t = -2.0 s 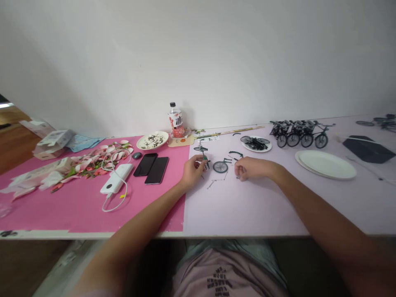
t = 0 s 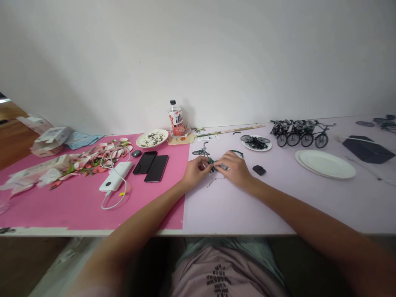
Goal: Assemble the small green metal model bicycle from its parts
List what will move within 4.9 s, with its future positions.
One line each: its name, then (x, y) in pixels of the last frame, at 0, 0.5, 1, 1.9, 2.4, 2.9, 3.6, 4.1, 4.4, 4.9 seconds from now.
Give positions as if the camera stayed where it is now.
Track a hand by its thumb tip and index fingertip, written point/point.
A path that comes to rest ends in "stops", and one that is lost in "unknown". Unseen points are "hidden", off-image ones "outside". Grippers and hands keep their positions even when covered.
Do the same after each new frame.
curved black model mudguard: (238, 152) (238, 152) (235, 151) (226, 155) (218, 152) (216, 161) stops
right hand: (215, 164)/(213, 168) (215, 166)/(214, 161) (237, 152)/(239, 154) (226, 154)/(227, 153) (223, 153)/(219, 152) (218, 161)/(215, 161) (220, 164)/(214, 165) (220, 163)/(213, 165) stops

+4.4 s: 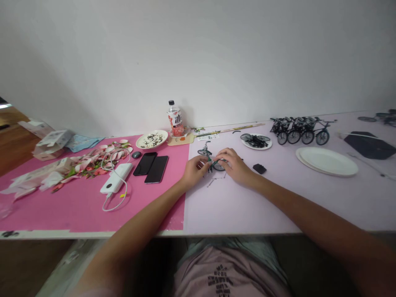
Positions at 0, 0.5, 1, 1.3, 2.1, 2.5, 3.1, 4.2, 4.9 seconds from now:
right hand: (219, 161)/(213, 162) (219, 160)/(214, 162) (216, 163)/(213, 163) (216, 163)/(215, 164) (216, 163)/(218, 167) stops

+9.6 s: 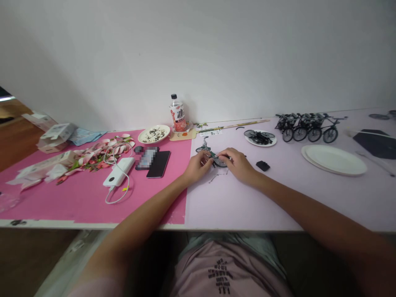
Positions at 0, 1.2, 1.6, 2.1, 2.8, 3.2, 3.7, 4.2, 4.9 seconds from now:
right hand: (221, 157)/(217, 158) (221, 160)/(217, 162) (219, 159)/(216, 159) (219, 158)/(217, 160) (218, 160)/(214, 160) (220, 158)/(214, 158) (219, 159)/(215, 158) (217, 164)/(217, 161) (212, 171)/(211, 166)

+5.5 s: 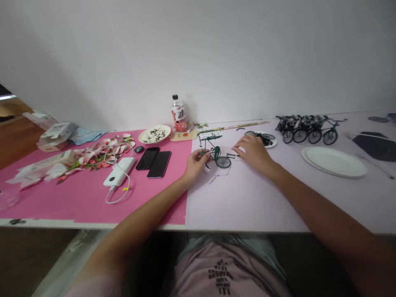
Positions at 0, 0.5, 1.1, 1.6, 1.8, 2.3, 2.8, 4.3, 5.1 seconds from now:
thin black mini screwdriver: (238, 150) (236, 147) (226, 150) hidden hidden hidden hidden hidden hidden
right hand: (232, 149)/(233, 152) (239, 149)/(238, 150) (228, 152)/(223, 152) (212, 166)/(215, 162) (215, 164)/(215, 164) (217, 163)/(217, 164) (220, 163)/(219, 164) (216, 165)/(214, 167) (213, 202)/(209, 205)

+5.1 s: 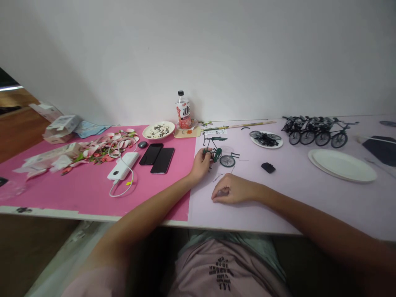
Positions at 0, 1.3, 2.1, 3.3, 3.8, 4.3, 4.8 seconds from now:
small green model bicycle frame: (213, 151) (214, 152) (222, 157) stops
left hand: (211, 152)/(211, 150) (211, 154)/(212, 151) (224, 161)/(225, 161) stops
right hand: (216, 200)/(211, 203) (225, 158)/(224, 160) stops

